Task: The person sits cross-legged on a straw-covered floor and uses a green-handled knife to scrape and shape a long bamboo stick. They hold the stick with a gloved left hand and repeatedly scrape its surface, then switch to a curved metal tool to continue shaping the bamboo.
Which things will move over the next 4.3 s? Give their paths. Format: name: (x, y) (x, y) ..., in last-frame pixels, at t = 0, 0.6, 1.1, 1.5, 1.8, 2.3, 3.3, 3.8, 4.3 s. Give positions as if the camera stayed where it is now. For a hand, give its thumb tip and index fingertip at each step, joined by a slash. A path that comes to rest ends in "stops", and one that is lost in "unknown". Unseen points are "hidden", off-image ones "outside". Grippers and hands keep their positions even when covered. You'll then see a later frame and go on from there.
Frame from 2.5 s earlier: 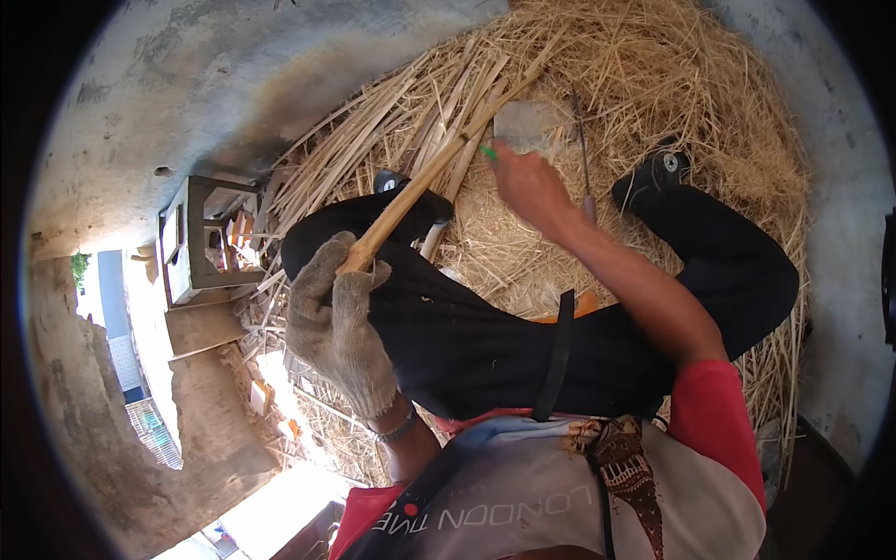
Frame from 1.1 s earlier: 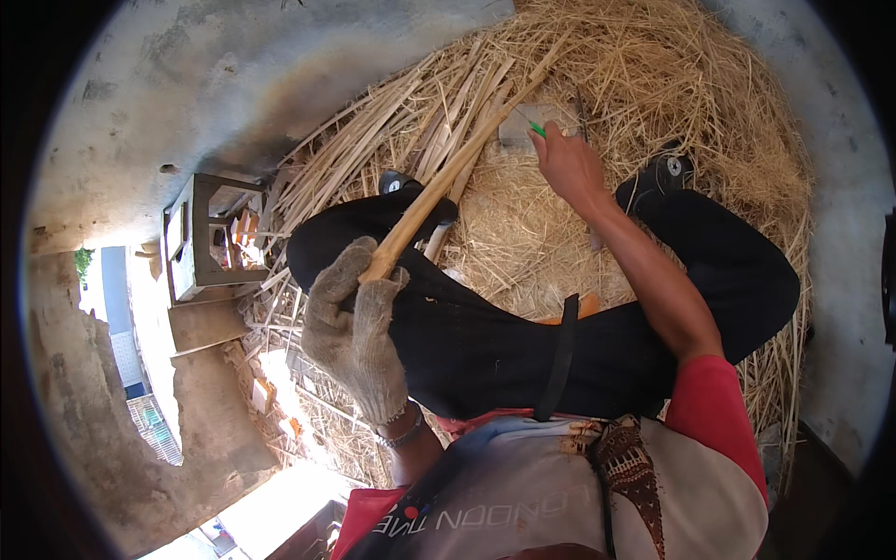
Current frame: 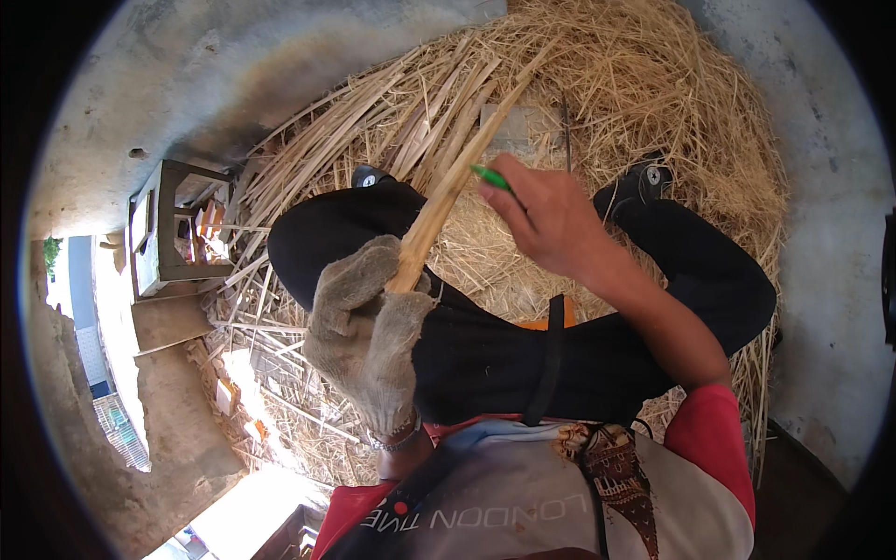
long bamboo stick: (463, 165) (447, 163) (441, 163) (448, 159) (448, 157) (453, 158) (446, 163) (445, 167) (454, 164)
green-handled knife: (484, 174) (509, 183) (493, 187) (477, 244) (475, 215) (456, 260) (446, 252) (447, 263) (506, 195)
left hand: (416, 289)/(379, 254) (435, 280)/(393, 243) (414, 282)/(389, 248) (391, 278)/(382, 250) (376, 270)/(370, 244) (379, 270)/(370, 245) (371, 272)/(364, 246) (377, 276)/(369, 246) (398, 281)/(388, 257)
right hand: (483, 191)/(498, 186) (505, 195)/(520, 199) (493, 207)/(508, 204) (471, 271)/(485, 260) (473, 230)/(482, 231) (460, 275)/(472, 262) (450, 263)/(464, 256) (449, 289)/(459, 274) (497, 204)/(512, 202)

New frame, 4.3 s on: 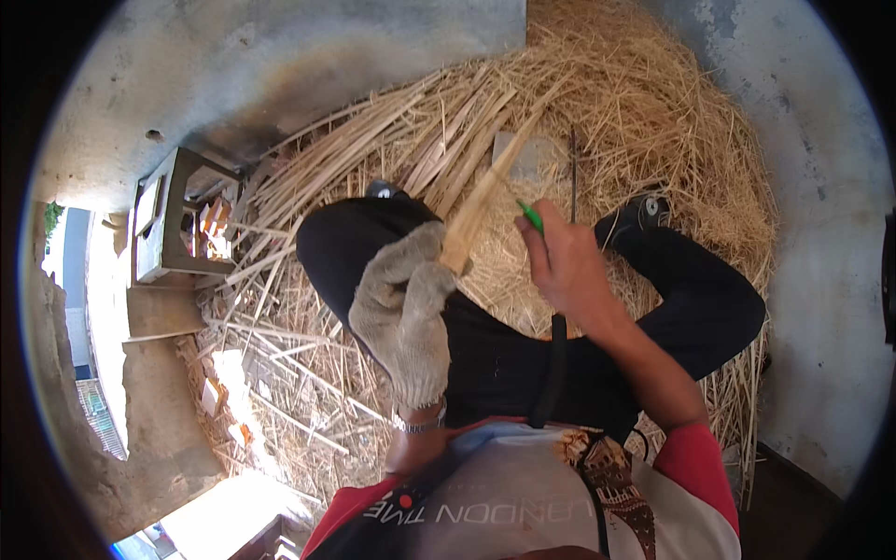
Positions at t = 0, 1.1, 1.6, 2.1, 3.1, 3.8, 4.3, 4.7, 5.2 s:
long bamboo stick: (494, 174) (479, 181) (480, 183) (473, 173) (480, 168) (485, 167) (495, 164) (502, 165) (503, 170)
green-handled knife: (526, 210) (492, 215) (476, 235) (508, 195) (483, 191) (444, 225) (511, 170) (512, 171) (529, 167)
left hand: (436, 272)/(425, 251) (395, 284)/(392, 258) (402, 283)/(403, 260) (377, 262)/(377, 241) (365, 260)/(367, 236) (360, 259)/(360, 238) (370, 255)/(367, 233) (400, 263)/(377, 234) (407, 271)/(382, 250)
right hand: (519, 217)/(531, 216) (492, 230)/(503, 228) (479, 238)/(490, 235) (504, 208)/(517, 209) (484, 212)/(493, 208) (469, 225)/(478, 222) (513, 186)/(522, 186) (512, 183)/(519, 184) (527, 175)/(533, 176)

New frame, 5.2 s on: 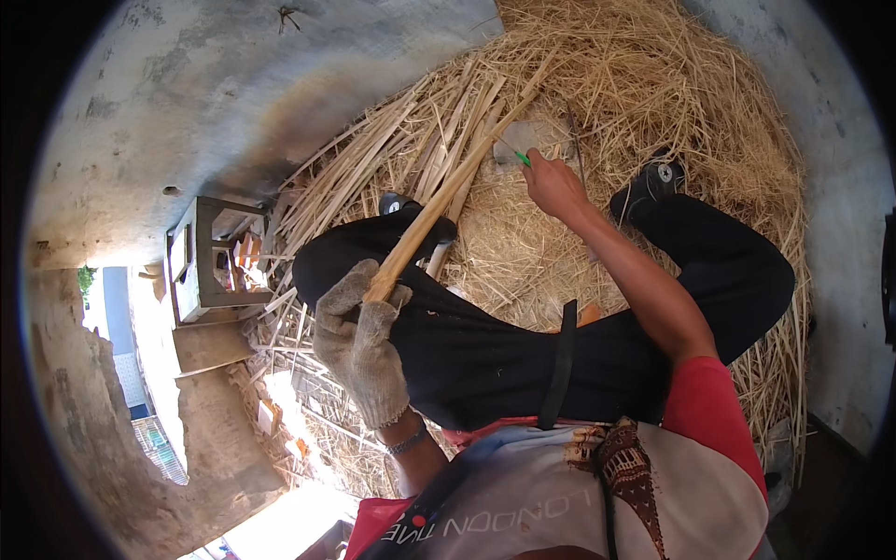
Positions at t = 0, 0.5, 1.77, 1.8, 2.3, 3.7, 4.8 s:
long bamboo stick: (456, 178) (458, 174) (437, 178) (436, 179) (446, 173) (439, 182) (434, 183)
green-handled knife: (521, 157) (535, 143) (484, 180) (475, 188) (439, 206) (457, 213) (470, 195)
left hand: (372, 295)/(359, 276) (383, 288)/(367, 273) (352, 280)/(348, 268) (350, 281)/(346, 269) (367, 289)/(359, 276) (366, 281)/(358, 271) (359, 283)/(352, 270)
right hand: (520, 165)/(527, 165) (532, 157)/(540, 155) (489, 205)/(496, 197) (488, 206)/(496, 198) (446, 226)/(454, 222) (465, 228)/(475, 219) (478, 212)/(485, 205)

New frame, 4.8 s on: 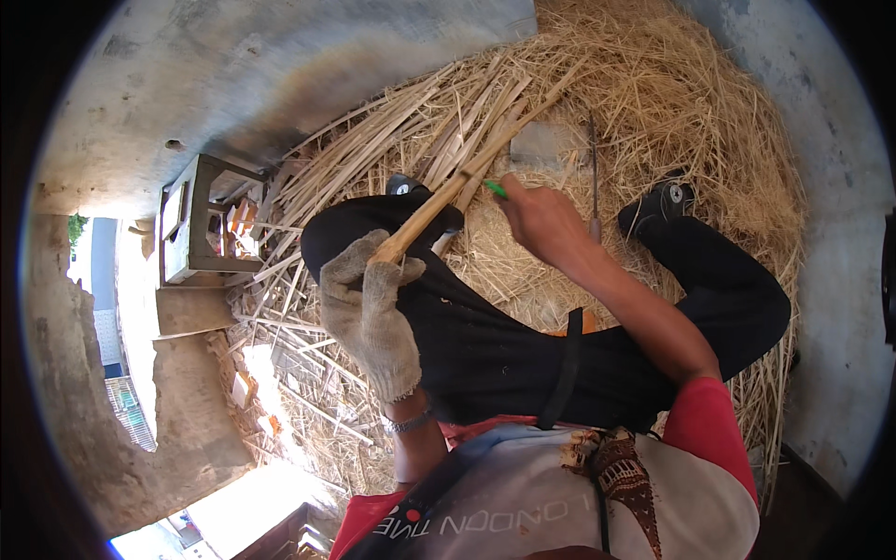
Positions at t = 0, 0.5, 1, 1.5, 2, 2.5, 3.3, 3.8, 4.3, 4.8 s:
long bamboo stick: (473, 165) (470, 164) (474, 161) (473, 160) (477, 168) (485, 170) (499, 177) (493, 172) (470, 175) (455, 172)
green-handled knife: (493, 186) (451, 223) (485, 181) (504, 174) (476, 188) (509, 162) (532, 145) (530, 162) (527, 154) (517, 154)
left hand: (381, 258)/(370, 245) (369, 252)/(360, 241) (367, 251)/(358, 239) (362, 253)/(355, 240) (375, 263)/(364, 253) (382, 266)/(374, 249) (426, 274)/(400, 259) (433, 271)/(402, 259) (381, 253)/(371, 242) (382, 257)/(372, 248)
right hand: (499, 204)/(507, 198) (466, 228)/(476, 220) (493, 200)/(503, 194) (510, 189)/(519, 188) (489, 198)/(497, 193) (521, 173)/(526, 172) (545, 164)/(548, 160) (527, 171)/(537, 172) (533, 165)/(542, 165) (517, 165)/(525, 164)

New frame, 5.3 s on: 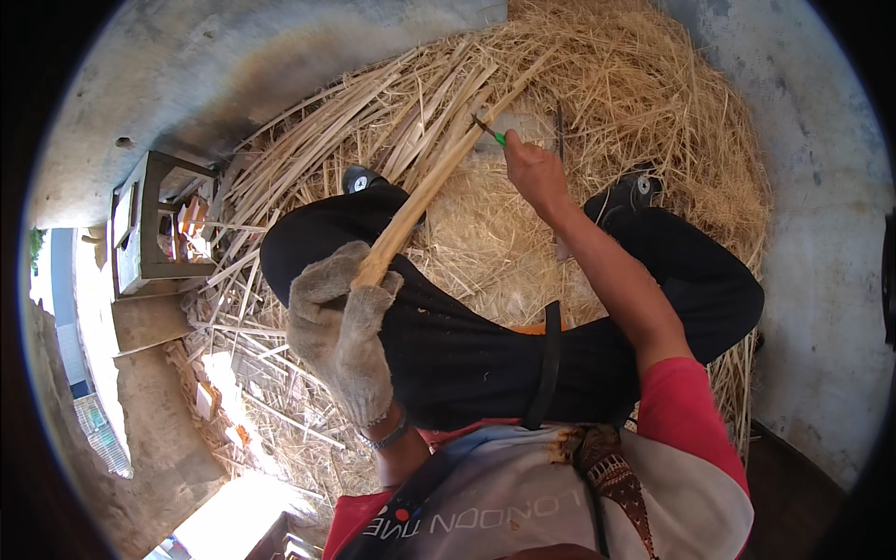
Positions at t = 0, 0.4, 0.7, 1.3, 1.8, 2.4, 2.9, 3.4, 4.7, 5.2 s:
long bamboo stick: (445, 167) (433, 175) (429, 175) (431, 176) (430, 178) (441, 172) (441, 175) (437, 180) (450, 157) (443, 153)
green-handled knife: (498, 137) (494, 135) (507, 140) (497, 139) (507, 130) (439, 255) (478, 193) (493, 173) (467, 179) (476, 154)
left hand: (372, 280)/(350, 264) (356, 267)/(344, 252) (364, 265)/(349, 248) (373, 273)/(350, 262) (368, 268)/(350, 253) (380, 270)/(362, 257) (370, 269)/(357, 254) (381, 274)/(358, 259) (361, 247)/(344, 234) (349, 246)/(336, 234)
right hand: (510, 151)/(514, 148) (496, 145)/(501, 147) (503, 159)/(501, 146) (507, 162)/(511, 154) (497, 140)/(503, 155) (450, 261)/(466, 252) (483, 212)/(495, 206) (489, 191)/(505, 189) (465, 194)/(479, 190) (468, 175)/(482, 174)

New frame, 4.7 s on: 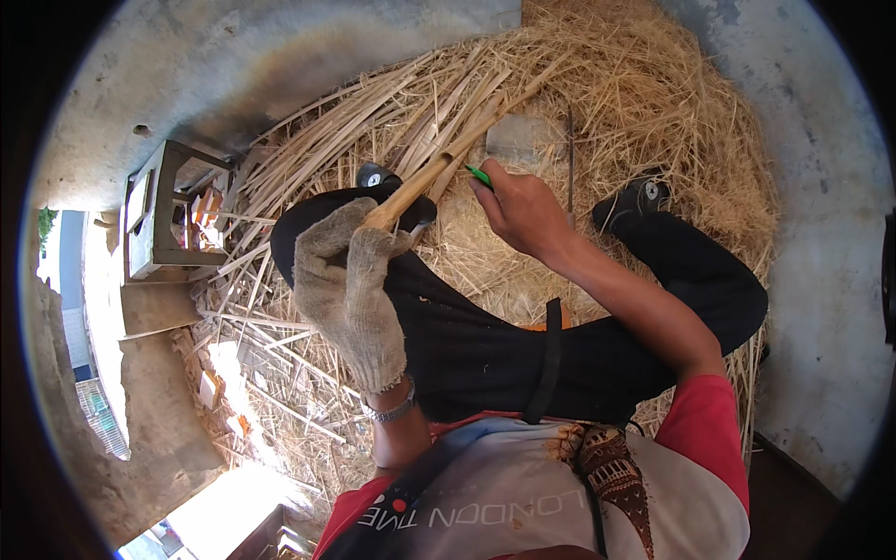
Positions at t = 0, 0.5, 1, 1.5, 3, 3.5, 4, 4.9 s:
long bamboo stick: (459, 146) (454, 142) (448, 142) (452, 147) (481, 149) (479, 154) (475, 154) (483, 155)
green-handled knife: (477, 174) (487, 150) (480, 154) (467, 175) (487, 164) (499, 141) (477, 217) (472, 206)
left hand: (372, 225)/(356, 214) (360, 224)/(349, 215) (339, 217)/(332, 208) (343, 225)/(338, 220) (397, 245)/(371, 233) (409, 249)/(379, 235) stops
right hand: (475, 187)/(489, 185) (479, 170)/(493, 169) (485, 185)/(497, 183) (482, 177)/(496, 177) (496, 169)/(505, 169) (496, 153)/(503, 159) (478, 229)/(494, 224) (468, 213)/(485, 214)

